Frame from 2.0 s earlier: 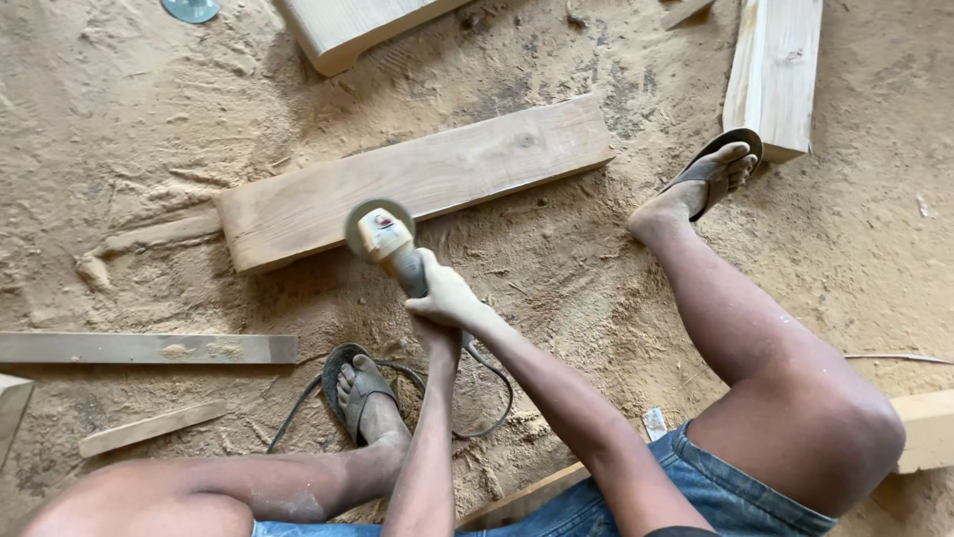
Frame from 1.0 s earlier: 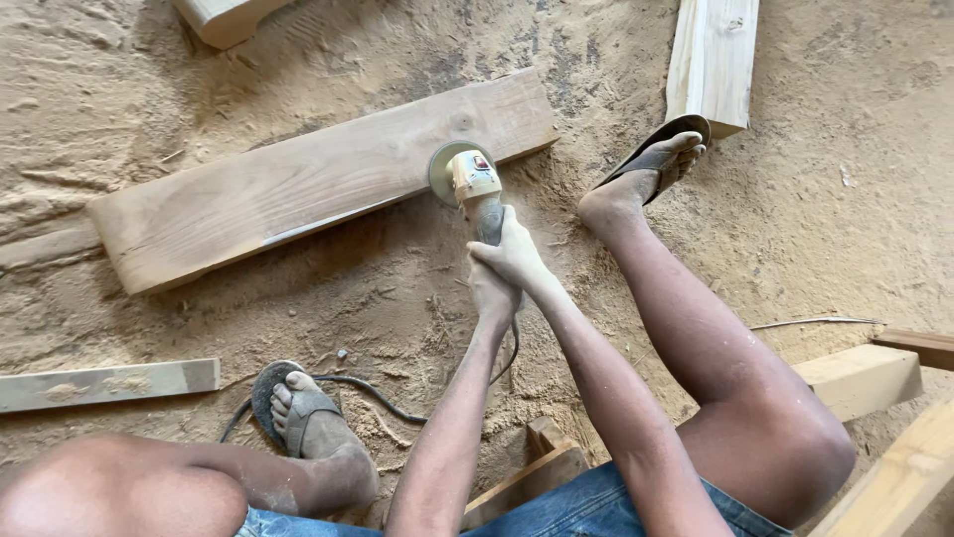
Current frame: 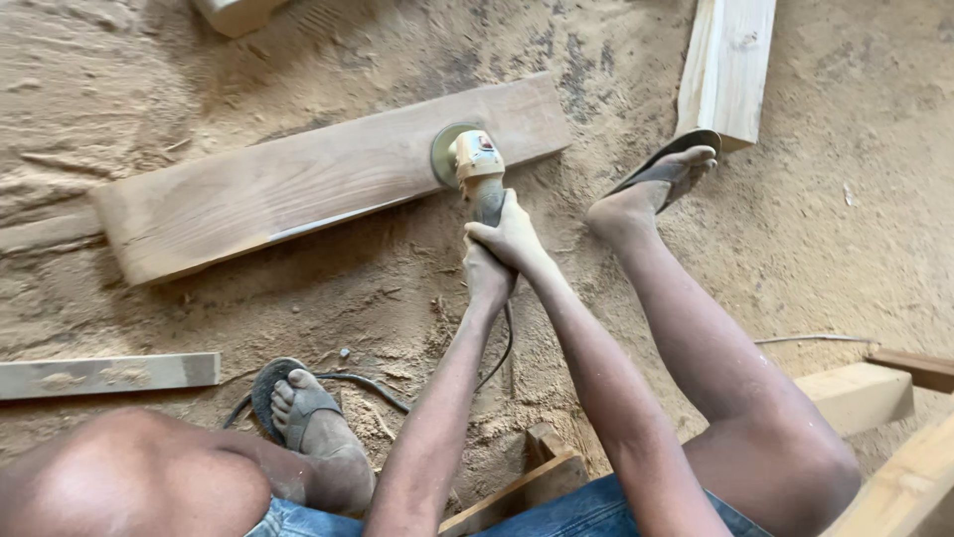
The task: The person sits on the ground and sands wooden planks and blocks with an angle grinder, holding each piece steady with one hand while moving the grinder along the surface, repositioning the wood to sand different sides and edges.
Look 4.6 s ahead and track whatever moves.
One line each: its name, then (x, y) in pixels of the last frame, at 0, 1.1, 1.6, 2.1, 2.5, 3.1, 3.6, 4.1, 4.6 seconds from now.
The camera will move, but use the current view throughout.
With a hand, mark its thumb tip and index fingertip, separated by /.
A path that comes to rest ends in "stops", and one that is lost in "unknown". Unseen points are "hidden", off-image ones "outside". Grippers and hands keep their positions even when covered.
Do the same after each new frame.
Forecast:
angle grinder: (479, 172) (443, 133) (553, 103) (575, 120) (571, 142) (531, 168) (346, 199) (376, 168) (470, 168)
left hand: (517, 245)/(477, 229) (498, 187)/(463, 185) (591, 169)/(541, 157) (611, 185)/(558, 174) (599, 209)/(556, 198) (565, 234)/(518, 222) (433, 230)/(396, 220) (469, 209)/(424, 205) (534, 235)/(498, 229)
right hand: (460, 222)/(492, 193) (442, 187)/(468, 148) (531, 148)/(564, 120) (549, 161)/(580, 141) (542, 180)/(574, 159) (502, 207)/(535, 180) (338, 264)/(373, 202) (388, 228)/(408, 172) (484, 221)/(500, 182)

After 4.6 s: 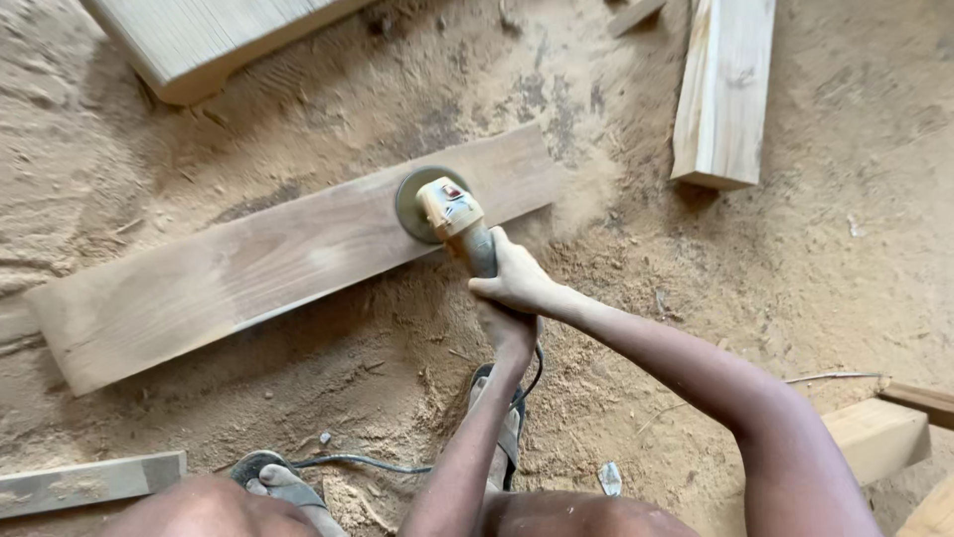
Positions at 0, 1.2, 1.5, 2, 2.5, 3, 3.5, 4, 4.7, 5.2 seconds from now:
angle grinder: (455, 222) (521, 178) (455, 210) (512, 184) (575, 207) (574, 227) (546, 244) (465, 269) (419, 268) (527, 221)
left hand: (526, 288)/(488, 282) (568, 266)/(522, 254) (515, 289)/(490, 282) (553, 267)/(511, 248) (610, 296)/(561, 276) (610, 322)/(559, 300) (580, 339)/(536, 319) (522, 364)/(487, 343) (485, 329)/(467, 316) (576, 306)/(539, 289)
right hand: (471, 284)/(487, 239) (514, 240)/(538, 208) (466, 272)/(489, 233) (504, 240)/(539, 197) (559, 256)/(591, 227) (558, 281)/(589, 250) (534, 302)/(564, 268) (469, 336)/(496, 282) (441, 333)/(457, 266) (524, 282)/(556, 235)

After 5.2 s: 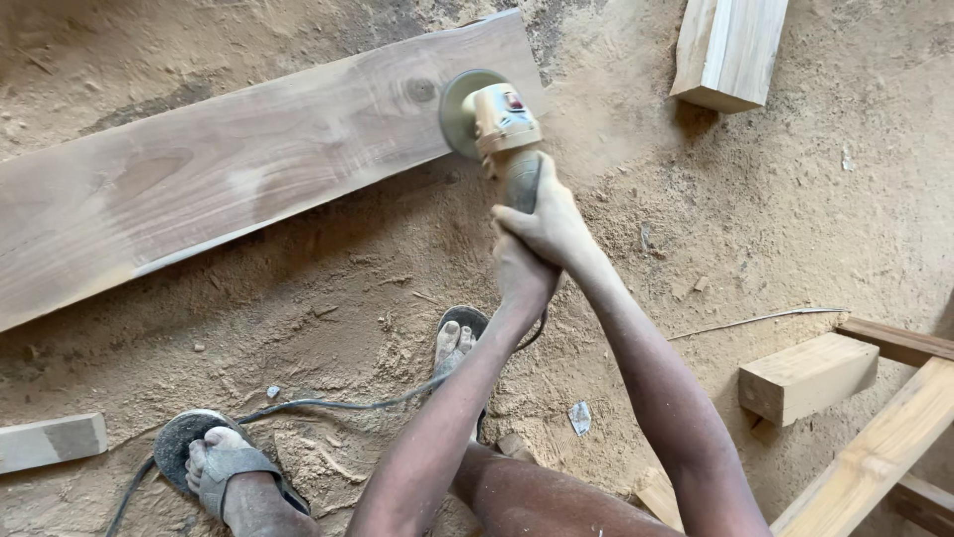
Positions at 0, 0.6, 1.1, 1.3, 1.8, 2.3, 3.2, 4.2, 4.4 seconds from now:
angle grinder: (504, 137) (535, 141) (315, 177) (310, 153) (464, 105) (544, 73) (326, 94) outside outside
left hand: (556, 240)/(516, 220) (578, 242)/(532, 225) (399, 244)/(399, 232) (394, 229)/(389, 217) (537, 206)/(492, 186) (592, 180)/(535, 160) (427, 195)/(369, 188) (195, 189)/(154, 204) (145, 187)/(94, 209)
right hand: (499, 212)/(537, 156) (520, 212)/(557, 166) (359, 257)/(372, 181) (350, 235)/(362, 167) (473, 189)/(501, 127) (525, 146)/(563, 103) (332, 186)/(361, 124) (5, 265)/outside outside

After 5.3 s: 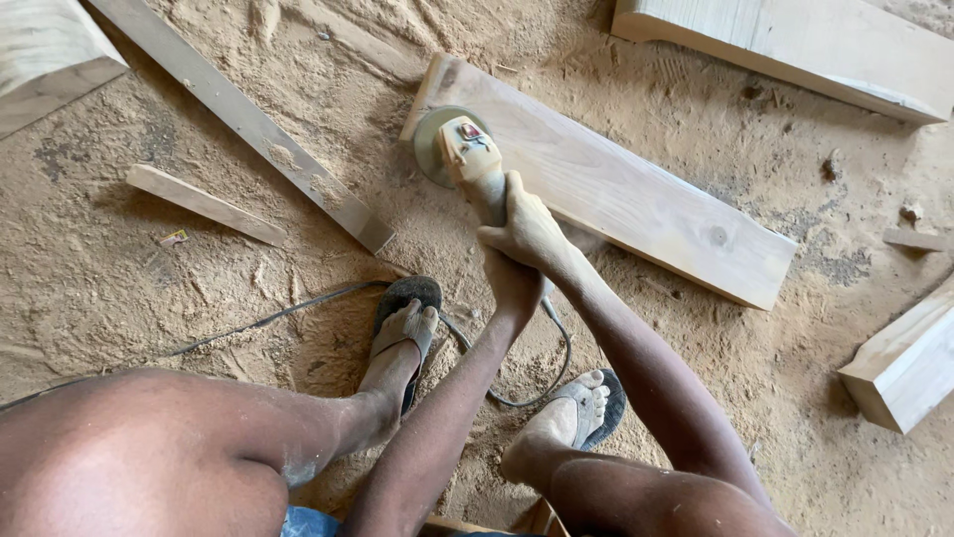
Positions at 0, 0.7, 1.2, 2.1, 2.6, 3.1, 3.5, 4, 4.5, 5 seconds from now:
angle grinder: (471, 164) (602, 243) (673, 295) (659, 239) (503, 139) (507, 126) (559, 150) (613, 190) (654, 218) (724, 260)
left hand: (546, 239)/(509, 224) (634, 317)/(622, 309) (685, 388)/(645, 355) (660, 324)/(632, 303) (559, 220)/(533, 203) (573, 206)/(529, 192) (602, 209)/(595, 204) (642, 280)/(600, 252) (669, 314)/(628, 281) (717, 350)/(678, 319)
right hand: (473, 229)/(497, 180) (590, 308)/(619, 270) (642, 342)/(677, 320) (621, 273)/(667, 254) (483, 200)/(521, 156) (484, 185)/(523, 142) (532, 207)/(573, 174) (583, 238)/(623, 213) (624, 270)/(663, 248) (683, 297)/(725, 284)

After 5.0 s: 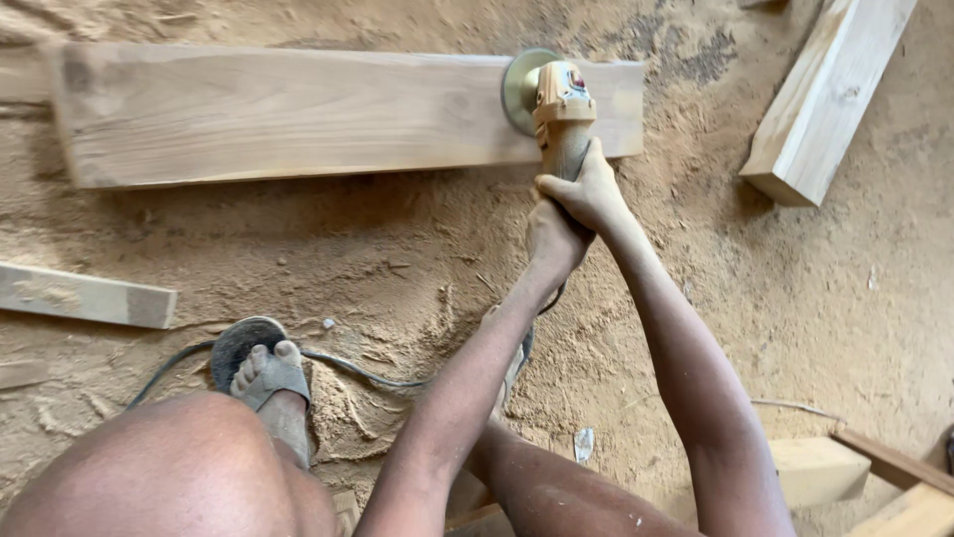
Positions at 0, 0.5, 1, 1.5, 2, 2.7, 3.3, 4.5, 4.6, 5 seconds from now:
angle grinder: (562, 112) (641, 142) (593, 182) (439, 178) (263, 176) (324, 175) (531, 146) (227, 111) (196, 121) (143, 94)
left hand: (597, 215)/(551, 198) (658, 228)/(604, 199) (610, 281)/(567, 256) (507, 271)/(460, 254) (363, 238)/(336, 226) (425, 241)/(396, 232) (565, 243)/(540, 230) (357, 183)/(306, 180) (337, 184)/(288, 181) (303, 139)/(245, 145)
right hand: (534, 178)/(576, 138) (605, 181)/(646, 154) (567, 243)/(604, 214) (443, 256)/(470, 213) (302, 260)/(317, 198) (355, 255)/(371, 195) (513, 216)/(549, 179) (282, 199)/(291, 129) (265, 206)/(267, 136) (229, 171)/(220, 101)

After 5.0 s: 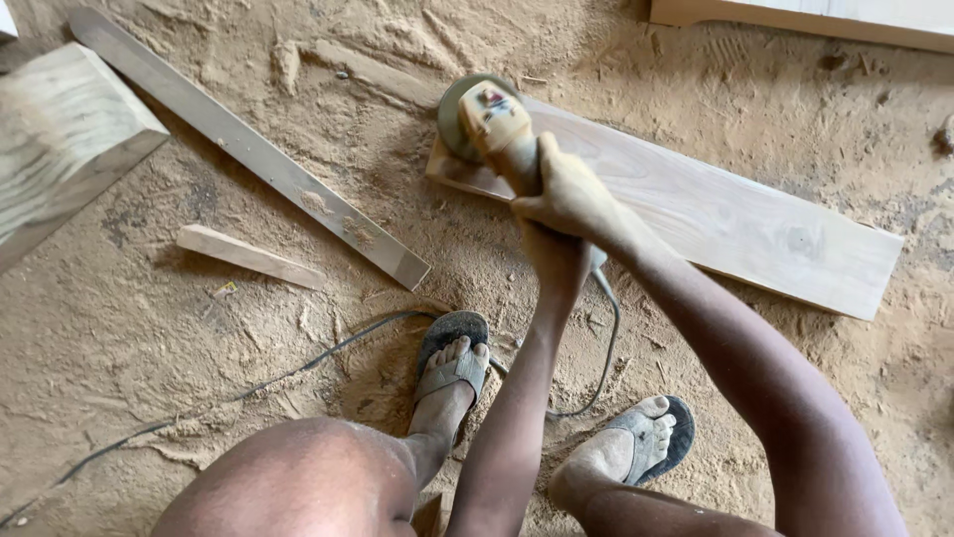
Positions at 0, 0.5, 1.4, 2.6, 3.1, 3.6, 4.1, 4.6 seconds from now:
angle grinder: (498, 134) (479, 161) (592, 183) (837, 333) (802, 334) (743, 313) (713, 291) (574, 199)
left hand: (592, 204)/(544, 192) (586, 222)/(541, 215) (659, 258)/(634, 240) (536, 154)/(470, 97) (511, 126)/(446, 76) (505, 133)/(451, 85) (487, 173)/(435, 133) outside
right hand: (519, 205)/(539, 154) (510, 231)/(523, 183) (598, 254)/(626, 205) (793, 355)/(820, 339) (764, 356)/(784, 341) (704, 340)/(732, 325) (680, 329)/(707, 306) (591, 257)/(597, 188)

